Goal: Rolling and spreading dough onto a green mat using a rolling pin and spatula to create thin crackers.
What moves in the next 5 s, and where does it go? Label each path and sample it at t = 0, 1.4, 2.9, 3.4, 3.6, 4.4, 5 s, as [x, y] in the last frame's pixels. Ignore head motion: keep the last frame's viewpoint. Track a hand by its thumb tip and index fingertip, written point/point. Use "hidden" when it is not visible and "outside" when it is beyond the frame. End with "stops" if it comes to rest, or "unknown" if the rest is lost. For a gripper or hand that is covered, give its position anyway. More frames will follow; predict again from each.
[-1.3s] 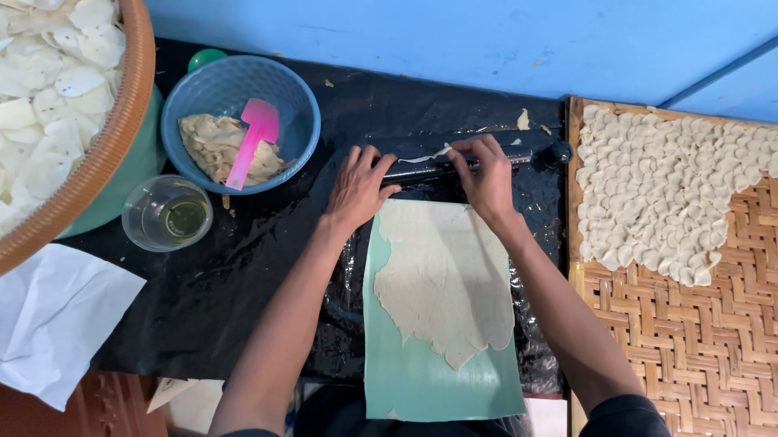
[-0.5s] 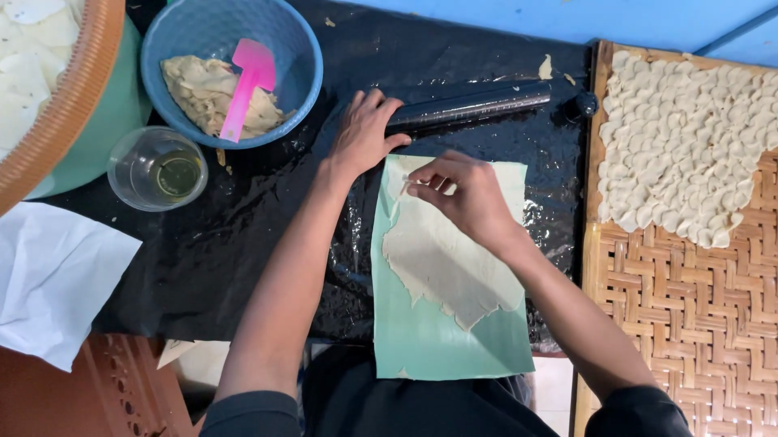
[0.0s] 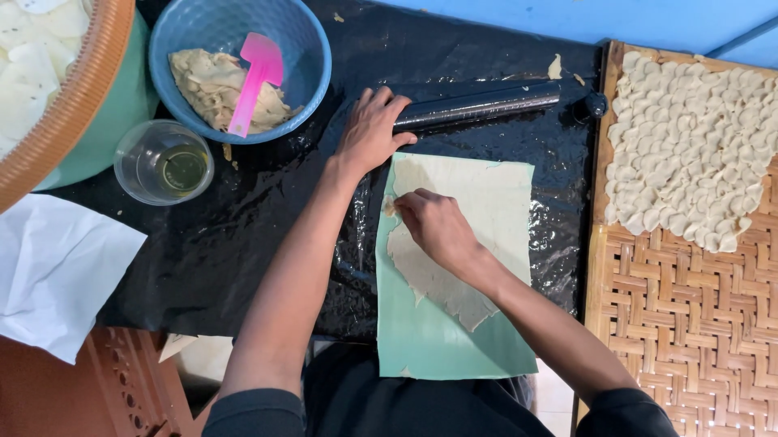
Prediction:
black rolling pin: [466, 108] [402, 161] [450, 179] [441, 133] [415, 114] [418, 112] [444, 169]
green mat with dough sheet: [456, 267] [461, 271] [483, 253] stops
left hand: [412, 141]/[405, 102] [396, 256]/[374, 246] [410, 183]/[398, 142] [388, 180]/[376, 150] [370, 164]/[361, 146] [383, 177]/[364, 152] [391, 202]/[395, 161]
right hand: [405, 212]/[399, 203] [539, 172]/[556, 156] [447, 169]/[459, 133] [419, 213]/[416, 188] [403, 206]/[399, 181] [420, 199]/[423, 194] [422, 209]/[427, 204]

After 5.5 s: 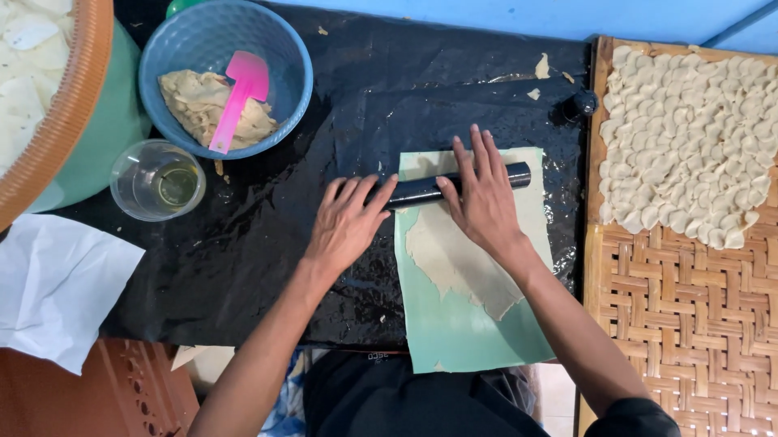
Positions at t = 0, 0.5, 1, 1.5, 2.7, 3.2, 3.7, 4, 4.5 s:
black rolling pin: [438, 187] [442, 222] [450, 208] [444, 167] stops
pink spatula: [239, 97] [239, 97] [239, 97] [239, 97] [239, 97] [214, 72] [207, 115] [204, 101] [221, 95]
left hand: [387, 218]/[393, 179] [391, 251]/[388, 215] [397, 233]/[398, 202] [402, 147]/[372, 109] [270, 107]/[235, 82] [172, 66]/[174, 75] [161, 81]/[161, 97] [149, 70]/[154, 84] [184, 94]/[179, 94]
right hand: [442, 180]/[459, 143] [460, 240]/[475, 202] [454, 220]/[465, 184] [440, 137]/[453, 100] [439, 131]/[456, 96] [441, 137]/[455, 106] [440, 140]/[452, 114] stops

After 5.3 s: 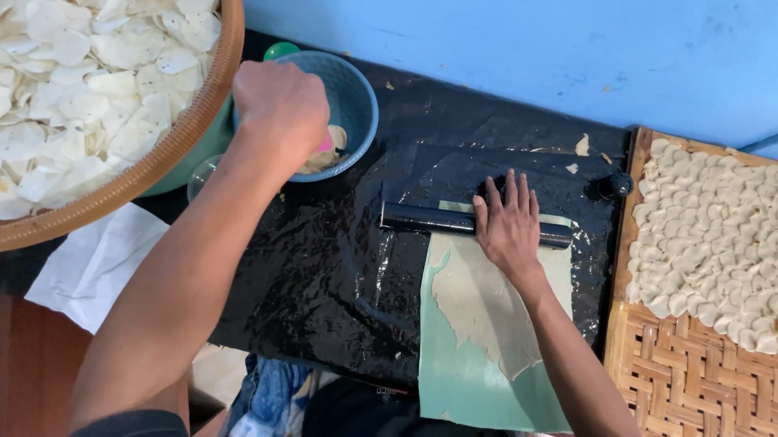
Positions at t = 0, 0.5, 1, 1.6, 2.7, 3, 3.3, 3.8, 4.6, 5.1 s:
black rolling pin: [475, 225] [474, 224] [472, 223] [474, 212] [472, 220] [476, 238] [482, 243] [475, 234] [455, 288] [465, 267]
pink spatula: [323, 141] [318, 136] [313, 132] [375, 256] [334, 204] [334, 211] stops
small dough lump: hidden hidden [349, 95] [437, 220] [446, 256] [446, 256] [446, 256] [446, 256] hidden hidden
left hand: [307, 122]/[297, 121] [330, 102]/[330, 105] [306, 146]/[300, 133] [352, 278]/[349, 260] [327, 256]/[321, 219] [416, 243]/[426, 210] [417, 245]/[433, 218] [440, 222]/[434, 183] [415, 300]/[414, 268] [432, 281]/[430, 249]
right hand: [478, 198]/[491, 177] [478, 200]/[491, 179] [475, 196]/[489, 175] [479, 169]/[497, 155] [476, 185]/[495, 168] [471, 228]/[495, 199] [489, 248]/[511, 220] [487, 218]/[504, 189] [465, 341]/[487, 303] [486, 286]/[503, 255]

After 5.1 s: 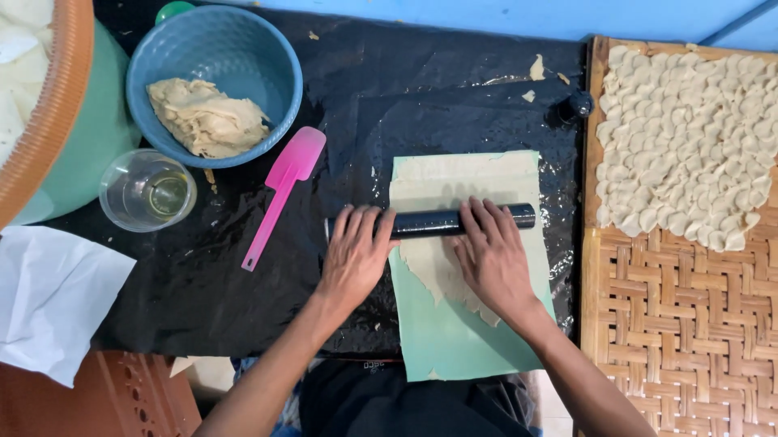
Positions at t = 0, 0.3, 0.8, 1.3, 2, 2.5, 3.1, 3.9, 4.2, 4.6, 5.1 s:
black rolling pin: [432, 223] [427, 192] [427, 204] [425, 231] [446, 186] [440, 219] [446, 247] [428, 218] [432, 223] [422, 189] [425, 221]
green mat with dough sheet: [469, 265] [469, 265] [469, 265] [469, 261] [476, 237] stops
left hand: [400, 245]/[391, 212] [401, 180]/[375, 138] [400, 203]/[374, 157] [384, 242]/[382, 210] [417, 186]/[404, 144] [406, 253]/[401, 204] [419, 278]/[407, 248] [424, 238]/[389, 194] [426, 245]/[396, 201] [409, 162]/[372, 120] [318, 208]/[279, 187]
right hand: [456, 239]/[468, 203] [444, 178]/[462, 137] [443, 208]/[471, 166] [447, 387]/[421, 322] [466, 157]/[490, 119] [468, 228]/[490, 187] [470, 255]/[467, 223] [433, 193]/[447, 148] [438, 205]/[455, 160] [426, 129]/[457, 91] [434, 197]/[463, 154]

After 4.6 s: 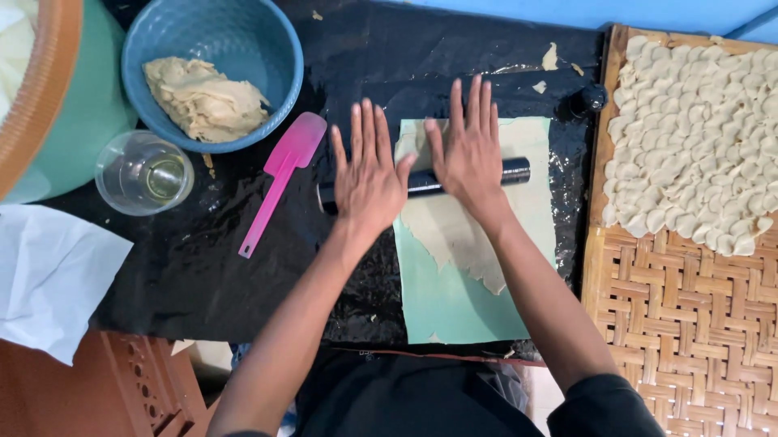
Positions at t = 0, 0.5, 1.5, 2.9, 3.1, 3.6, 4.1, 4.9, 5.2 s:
black rolling pin: [424, 183] [426, 216] [431, 210] [428, 207] [428, 204] [430, 183] stops
pink spatula: [282, 178] [282, 178] [180, 66] [227, 88] [225, 102] [324, 244] [360, 266] [384, 265] [382, 266]
small dough lump: hidden hidden hidden [276, 67] [275, 60] [392, 212] [413, 234] stops
left hand: [412, 155]/[375, 110] [317, 199]/[278, 177] [186, 56]/[176, 70] [238, 88]/[237, 85] [240, 109]/[234, 87] [336, 258]/[316, 226] [342, 285]/[375, 257] [376, 297]/[376, 256] [370, 292]/[377, 248]
right hand: [431, 121]/[464, 82] [436, 192]/[468, 148] [434, 182]/[459, 142] [432, 173]/[459, 135] [434, 162]/[464, 125] [447, 131]/[464, 101] [444, 138]/[464, 110] stops

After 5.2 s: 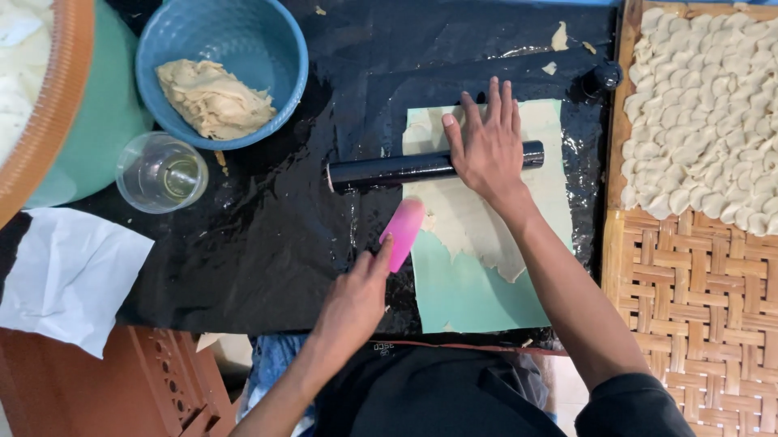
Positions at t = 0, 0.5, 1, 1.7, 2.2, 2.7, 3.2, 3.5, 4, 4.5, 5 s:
black rolling pin: [435, 165] [432, 179] [429, 193] [429, 174] [429, 171] [450, 170] [445, 180] [446, 197] [448, 203] [444, 154] [445, 169]
green mat with dough sheet: [489, 215] [489, 215] [489, 215] [489, 215] [489, 215] [495, 186] [490, 189] [490, 189] [490, 191] [488, 173] [481, 168]
pink spatula: [391, 252] [274, 190] [270, 196] stops
left hand: [380, 277]/[385, 234] [311, 206]/[292, 172] [387, 211]/[396, 177] [411, 154]/[393, 112] [392, 194]/[386, 153] [403, 191]/[397, 154] [413, 199]/[412, 155] [416, 233]/[408, 182] [394, 208]/[399, 178] [391, 191]/[388, 151] [404, 202]/[402, 158]
right hand: [448, 118]/[466, 93] [447, 149]/[481, 107] [460, 186]/[486, 144] [453, 136]/[473, 95] [431, 221]/[452, 154] [442, 301]/[441, 278] [466, 146]/[495, 109] [472, 185]/[496, 142] [471, 315]/[462, 273] [437, 259]/[441, 233] [445, 130]/[461, 88]

